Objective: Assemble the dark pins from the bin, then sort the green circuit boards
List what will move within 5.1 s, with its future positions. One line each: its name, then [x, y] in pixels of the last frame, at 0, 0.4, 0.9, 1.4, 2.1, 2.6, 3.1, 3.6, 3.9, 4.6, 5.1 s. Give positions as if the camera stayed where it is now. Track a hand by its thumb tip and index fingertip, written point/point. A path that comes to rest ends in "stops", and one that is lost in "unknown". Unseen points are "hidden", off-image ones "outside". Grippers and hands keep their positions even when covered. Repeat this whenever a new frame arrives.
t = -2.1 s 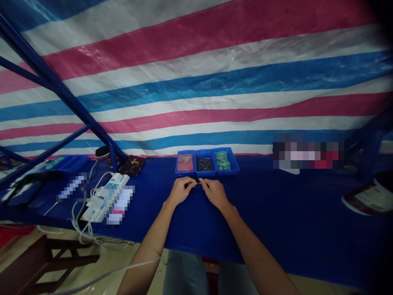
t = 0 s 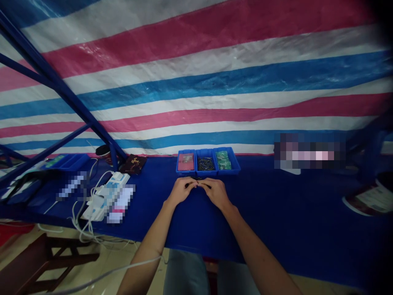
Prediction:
dark pin with thin metal leads: [197, 183] [198, 183] [198, 179] [191, 177] [192, 178] [193, 179] [194, 179] [197, 180] [196, 182] [199, 183] [199, 184]
left hand: [198, 183]/[199, 187] [198, 183]/[198, 187] [197, 182]/[197, 186] [188, 175]/[189, 177] [190, 179]/[190, 178] [190, 182]/[190, 181] [192, 182]/[192, 181] [195, 180]/[196, 181] [195, 180]/[198, 181] [199, 182]/[199, 183] [199, 186]/[200, 186]
right hand: [200, 184]/[195, 183] [200, 182]/[201, 189] [208, 176]/[212, 189] [257, 190]/[247, 170] [227, 201]/[230, 211] [227, 202]/[229, 213] [227, 202]/[229, 213] [211, 192]/[210, 196] [196, 186]/[195, 187] [200, 186]/[198, 190] [203, 184]/[199, 185]

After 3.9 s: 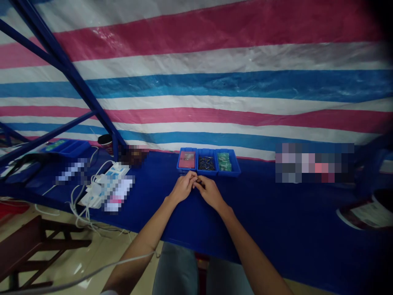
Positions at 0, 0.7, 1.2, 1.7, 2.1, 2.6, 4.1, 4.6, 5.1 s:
right hand: [195, 183]/[194, 185] [199, 183]/[197, 188] [202, 182]/[199, 182] [202, 182]/[198, 182] [202, 182]/[200, 185] [202, 180]/[200, 184] [203, 182]/[200, 183] [203, 181]/[201, 184] [204, 179]/[203, 187]

